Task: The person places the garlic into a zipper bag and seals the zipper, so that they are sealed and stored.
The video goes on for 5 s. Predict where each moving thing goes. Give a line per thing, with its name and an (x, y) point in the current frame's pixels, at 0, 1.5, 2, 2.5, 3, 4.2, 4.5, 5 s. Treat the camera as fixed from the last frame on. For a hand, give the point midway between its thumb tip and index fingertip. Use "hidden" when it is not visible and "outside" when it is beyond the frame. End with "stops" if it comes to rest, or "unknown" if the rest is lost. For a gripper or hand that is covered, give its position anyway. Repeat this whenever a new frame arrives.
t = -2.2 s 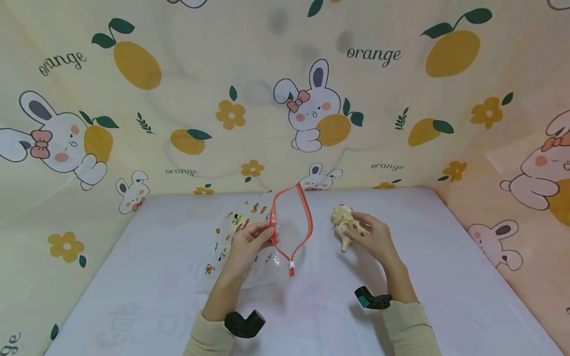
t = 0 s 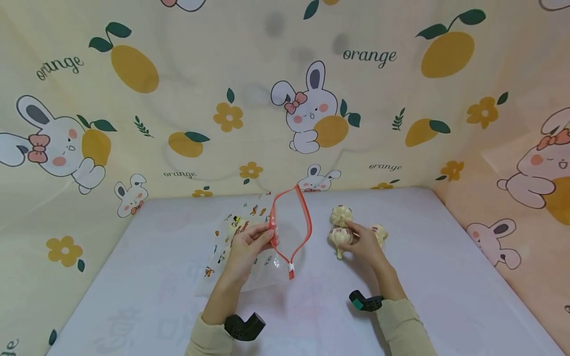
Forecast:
garlic bulb: (340, 238) (340, 233) (342, 229) (340, 226) (338, 224) (328, 219) (324, 219) (318, 218)
right hand: (347, 234) (346, 229) (347, 226) (346, 223) (343, 221) (332, 217) (329, 217) (323, 216)

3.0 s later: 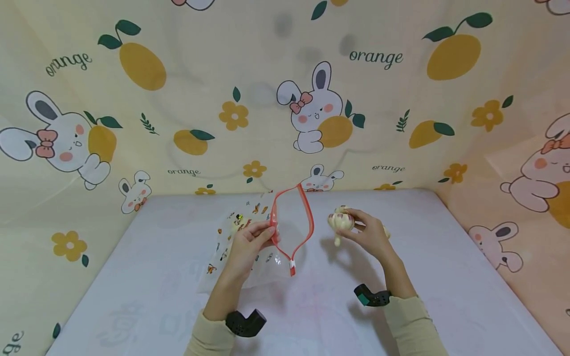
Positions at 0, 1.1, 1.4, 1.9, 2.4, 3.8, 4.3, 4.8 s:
garlic bulb: (341, 223) (332, 218) (327, 218) (322, 217) (317, 216) (290, 229) (279, 232) (278, 232)
right hand: (346, 221) (336, 217) (333, 217) (327, 216) (322, 215) (313, 218) (319, 222) (335, 224)

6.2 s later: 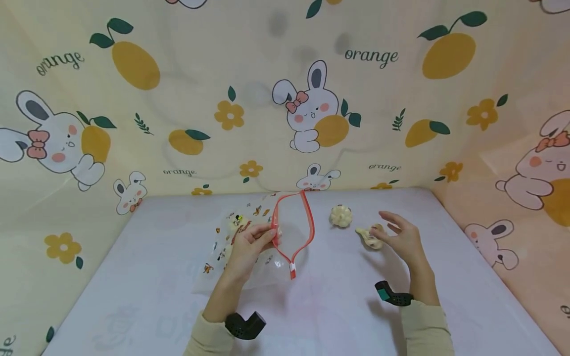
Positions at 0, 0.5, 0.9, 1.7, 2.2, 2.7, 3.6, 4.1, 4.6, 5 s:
garlic bulb: (374, 237) (374, 237) (375, 237) (375, 236) (374, 235) (375, 234) (373, 228) (372, 225) (370, 223) (365, 222)
right hand: (380, 222) (382, 226) (380, 230) (379, 233) (377, 234) (379, 233) (377, 226) (376, 224) (374, 222) (369, 221)

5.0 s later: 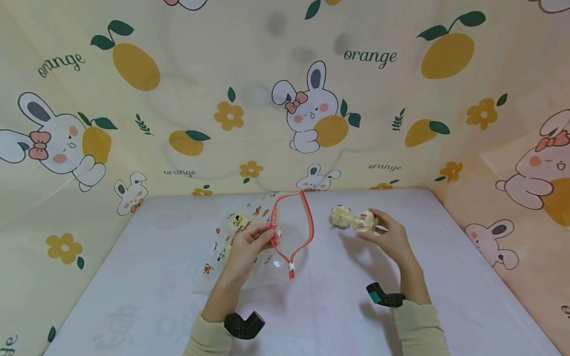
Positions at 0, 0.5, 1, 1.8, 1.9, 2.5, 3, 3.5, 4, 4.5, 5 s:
garlic bulb: (364, 222) (352, 220) (344, 218) (336, 218) (334, 218) (323, 222) (316, 225) (312, 227) (307, 230) (297, 235) (297, 235)
right hand: (369, 221) (356, 221) (349, 218) (341, 218) (340, 218) (327, 222) (320, 225) (314, 228) (313, 229) (317, 228) (332, 222)

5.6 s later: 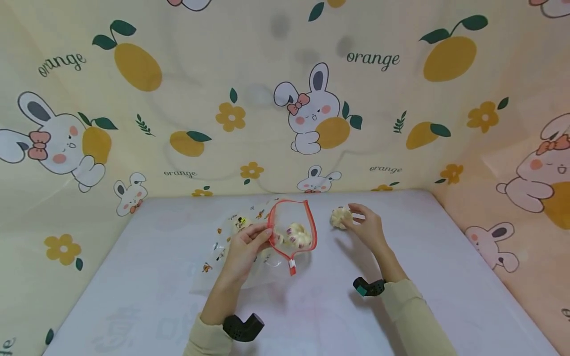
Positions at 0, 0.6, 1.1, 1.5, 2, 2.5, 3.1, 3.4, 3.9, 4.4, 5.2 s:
right hand: (351, 212) (355, 209) (350, 210) (347, 213) (347, 214) (348, 215) (349, 213) (348, 212) (347, 212) (340, 216) (334, 216)

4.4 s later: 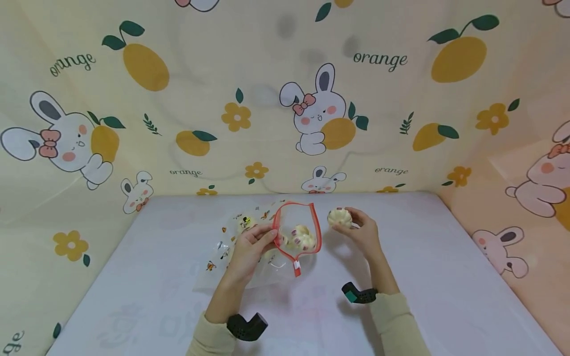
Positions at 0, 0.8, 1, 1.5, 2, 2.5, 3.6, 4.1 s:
garlic bulb: (339, 219) (335, 218) (332, 219) (326, 221) (316, 229) (306, 231) hidden hidden
right hand: (344, 217) (338, 217) (336, 217) (330, 220) (320, 226) (311, 229) (322, 227) (327, 227)

